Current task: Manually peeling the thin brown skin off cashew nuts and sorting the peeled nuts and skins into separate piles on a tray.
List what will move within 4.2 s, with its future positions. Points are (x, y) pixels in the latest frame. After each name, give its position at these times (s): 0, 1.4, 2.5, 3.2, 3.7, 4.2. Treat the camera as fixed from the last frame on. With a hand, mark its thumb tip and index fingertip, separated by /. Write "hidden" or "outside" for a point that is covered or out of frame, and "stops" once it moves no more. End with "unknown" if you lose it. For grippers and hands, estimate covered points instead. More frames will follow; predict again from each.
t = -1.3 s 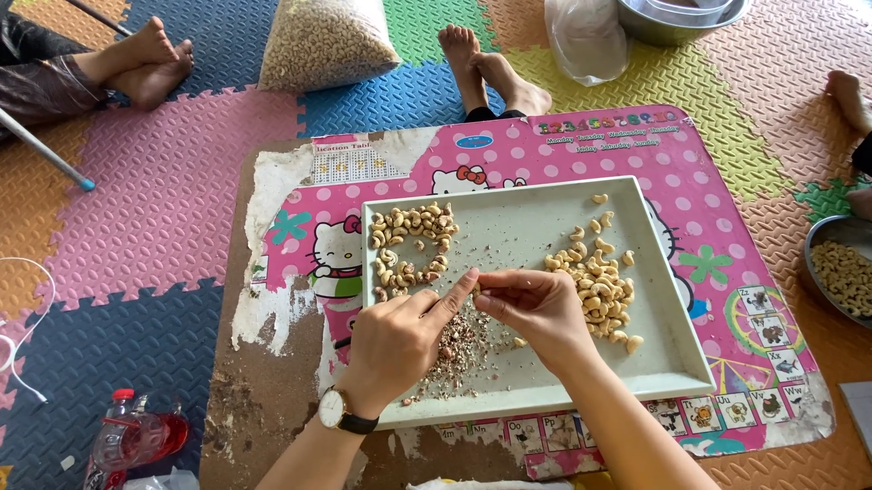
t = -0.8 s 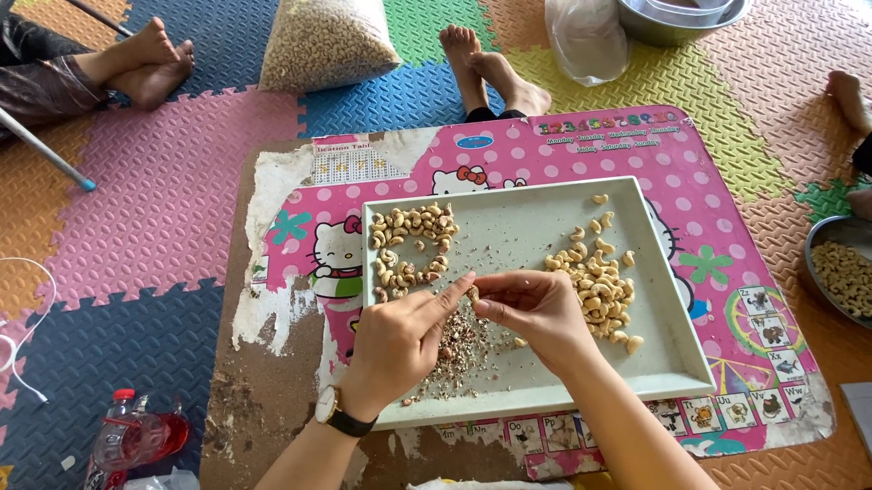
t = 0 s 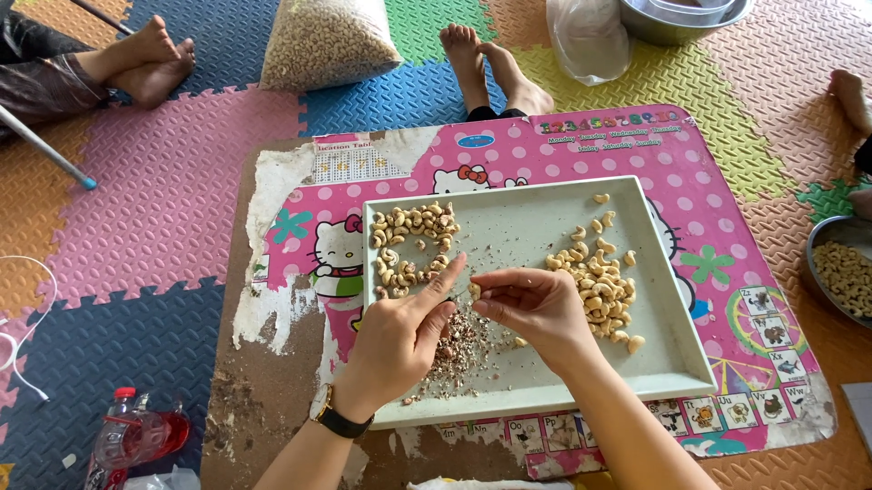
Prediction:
left hand: (451, 307)/(464, 254) (443, 298)/(470, 268) (443, 315)/(474, 274) (443, 312)/(473, 273) (443, 316)/(474, 272) (444, 304)/(465, 285)

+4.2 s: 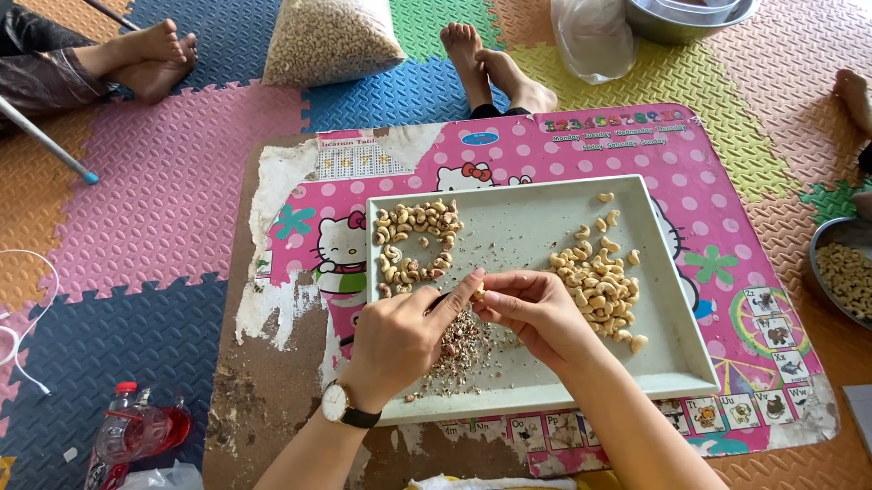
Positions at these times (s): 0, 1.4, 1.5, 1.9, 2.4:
small peeling knife: (437, 302) hidden hidden (465, 303) hidden

